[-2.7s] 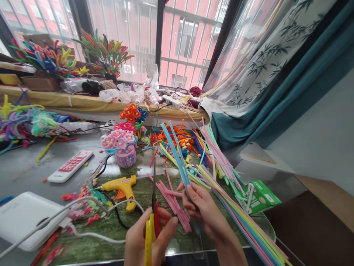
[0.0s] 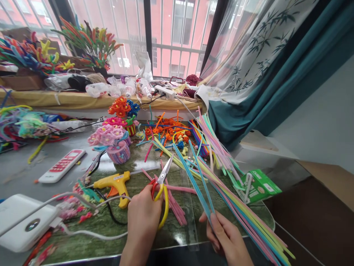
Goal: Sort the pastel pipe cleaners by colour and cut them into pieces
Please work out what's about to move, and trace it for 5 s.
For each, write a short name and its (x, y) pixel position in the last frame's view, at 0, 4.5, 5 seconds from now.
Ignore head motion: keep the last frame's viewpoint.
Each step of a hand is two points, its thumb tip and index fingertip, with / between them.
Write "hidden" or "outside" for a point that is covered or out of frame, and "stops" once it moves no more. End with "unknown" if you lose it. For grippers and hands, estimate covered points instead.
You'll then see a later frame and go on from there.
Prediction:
red and yellow scissors: (160, 185) (145, 179) (146, 169)
bunch of light blue pipe cleaners: (205, 203) (171, 202) (174, 196)
left hand: (157, 191)/(156, 192) (166, 173)/(155, 189) (164, 164)/(155, 181)

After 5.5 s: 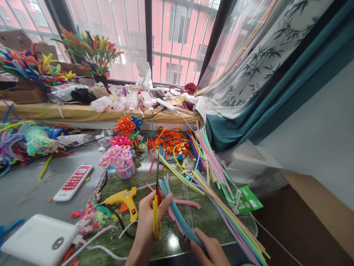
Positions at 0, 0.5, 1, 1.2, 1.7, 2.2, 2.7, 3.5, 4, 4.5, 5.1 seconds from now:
red and yellow scissors: (156, 197) (152, 203) (143, 205) (144, 204) (149, 206) (150, 205) (151, 206) (152, 209) (147, 206) (112, 204) (144, 203)
bunch of light blue pipe cleaners: (180, 219) (169, 211) (163, 213) (164, 213) (165, 212) (165, 211) (166, 212) (168, 214) (168, 215) (173, 214) (175, 212)
left hand: (173, 195)/(164, 208) (172, 205)/(164, 213) (162, 205)/(155, 218) (162, 203)/(158, 213) (168, 207)/(159, 219) (168, 208)/(160, 218) (168, 207)/(162, 218) (169, 209)/(163, 224) (164, 203)/(159, 212) (125, 189)/(131, 200) (162, 194)/(162, 196)
right hand: (190, 244)/(185, 248) (169, 215)/(167, 233) (164, 219)/(163, 236) (166, 218)/(166, 236) (167, 217)/(163, 230) (166, 215)/(162, 232) (165, 216)/(164, 233) (168, 219)/(167, 237) (169, 220)/(168, 241) (175, 216)/(176, 239) (177, 214)/(176, 236)

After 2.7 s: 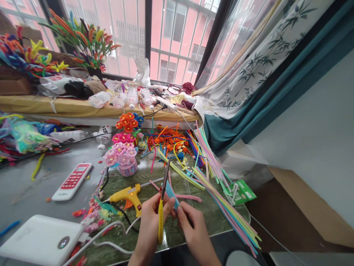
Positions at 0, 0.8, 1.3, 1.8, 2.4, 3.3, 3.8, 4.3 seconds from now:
red and yellow scissors: (161, 199) (163, 202) (158, 199) (124, 199) (155, 197) (172, 197) (181, 188) (186, 192)
bunch of light blue pipe cleaners: (176, 204) (178, 206) (178, 207) (182, 207) (184, 204) (190, 211) (210, 208) (213, 212)
left hand: (179, 199)/(172, 210) (181, 201)/(174, 215) (175, 196)/(169, 205) (136, 184)/(141, 195) (172, 188)/(170, 190) (191, 196)/(184, 208) (182, 191)/(181, 199) (176, 198)/(182, 200)
right hand: (176, 208)/(174, 224) (178, 211)/(177, 227) (179, 212)/(179, 230) (184, 208)/(186, 229) (186, 206)/(185, 226) (192, 215)/(189, 233) (210, 202)/(207, 216) (215, 205)/(210, 218)

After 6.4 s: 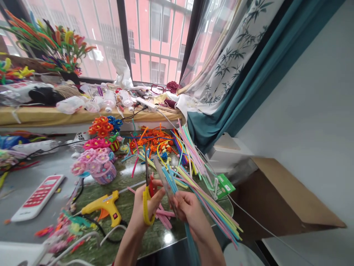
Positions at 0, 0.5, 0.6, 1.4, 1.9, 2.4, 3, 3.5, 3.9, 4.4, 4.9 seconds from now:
red and yellow scissors: (148, 189) (143, 200) (139, 197) (154, 214) (154, 209) (158, 202) (157, 198) (157, 199) (158, 197) (154, 202) (153, 202)
bunch of light blue pipe cleaners: (179, 203) (174, 214) (177, 210) (177, 207) (175, 206) (175, 207) (173, 207) (172, 209) (170, 208) (168, 209) (167, 209)
clear plastic ruler: (165, 186) (164, 200) (163, 190) (168, 203) stops
left hand: (166, 186)/(164, 187) (165, 200)/(159, 200) (161, 194)/(156, 200) (174, 209)/(170, 218) (176, 208)/(168, 215) (174, 208)/(166, 202) (174, 205)/(167, 196) (174, 212)/(165, 191) (175, 211)/(166, 193) (172, 201)/(164, 197) (171, 199)/(162, 198)
right hand: (175, 191)/(178, 210) (171, 202)/(173, 224) (175, 199)/(172, 219) (174, 198)/(173, 215) (172, 200)/(172, 217) (172, 199)/(168, 215) (170, 201)/(166, 215) (168, 204)/(164, 220) (167, 205)/(159, 218) (166, 207)/(156, 212) (165, 206)/(154, 203)

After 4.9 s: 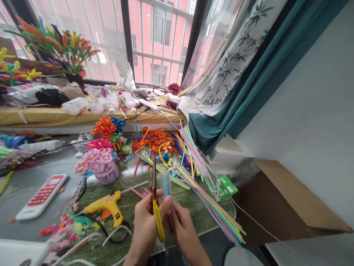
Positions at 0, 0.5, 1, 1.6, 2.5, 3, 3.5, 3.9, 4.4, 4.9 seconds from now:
red and yellow scissors: (155, 201) (151, 198) (152, 196) (154, 193) (153, 192) (153, 192) (153, 192) (153, 192) (151, 189) (150, 183)
bunch of light blue pipe cleaners: (169, 208) (169, 213) (173, 213) (175, 213) (173, 215) (173, 215) (174, 215) (174, 217) (173, 218) (172, 215)
clear plastic ruler: (168, 204) (164, 206) (167, 203) (173, 223) (172, 225) (172, 226) (172, 225) (171, 228) (171, 230) (169, 228)
left hand: (174, 199)/(165, 197) (167, 194)/(161, 194) (168, 193)/(162, 186) (169, 192)/(164, 196) (169, 192)/(163, 195) (170, 191)/(163, 195) (171, 191)/(164, 194) (169, 191)/(163, 194) (168, 189)/(162, 191) (165, 183)/(161, 186)
right hand: (168, 206)/(156, 203) (170, 217)/(158, 226) (177, 226)/(165, 227) (177, 225)/(165, 220) (176, 227)/(165, 220) (176, 228)/(161, 227) (176, 227)/(162, 234) (176, 228)/(166, 240) (175, 226)/(170, 241) (174, 222)/(168, 237)

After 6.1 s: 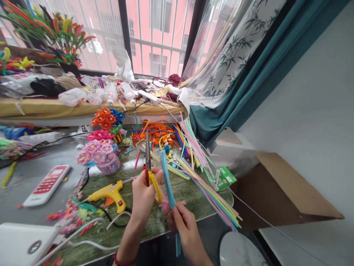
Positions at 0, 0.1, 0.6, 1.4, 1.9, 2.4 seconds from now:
red and yellow scissors: (149, 171) (149, 171) (150, 172) (150, 169) (164, 180) (166, 184)
bunch of light blue pipe cleaners: (171, 201) (171, 201) (172, 202) (172, 199) (193, 191) (206, 185)
clear plastic ruler: (168, 209) (168, 209) (169, 210) (169, 207) (177, 204) (177, 204)
left hand: (163, 172)/(159, 175) (164, 172)/(159, 175) (166, 172)/(161, 175) (165, 171)/(161, 173) (166, 184)/(163, 191) (167, 188)/(164, 194)
right hand: (173, 208)/(164, 218) (173, 208)/(164, 218) (174, 207)/(164, 218) (174, 204)/(164, 213) (194, 198)/(187, 202) (207, 185)/(199, 192)

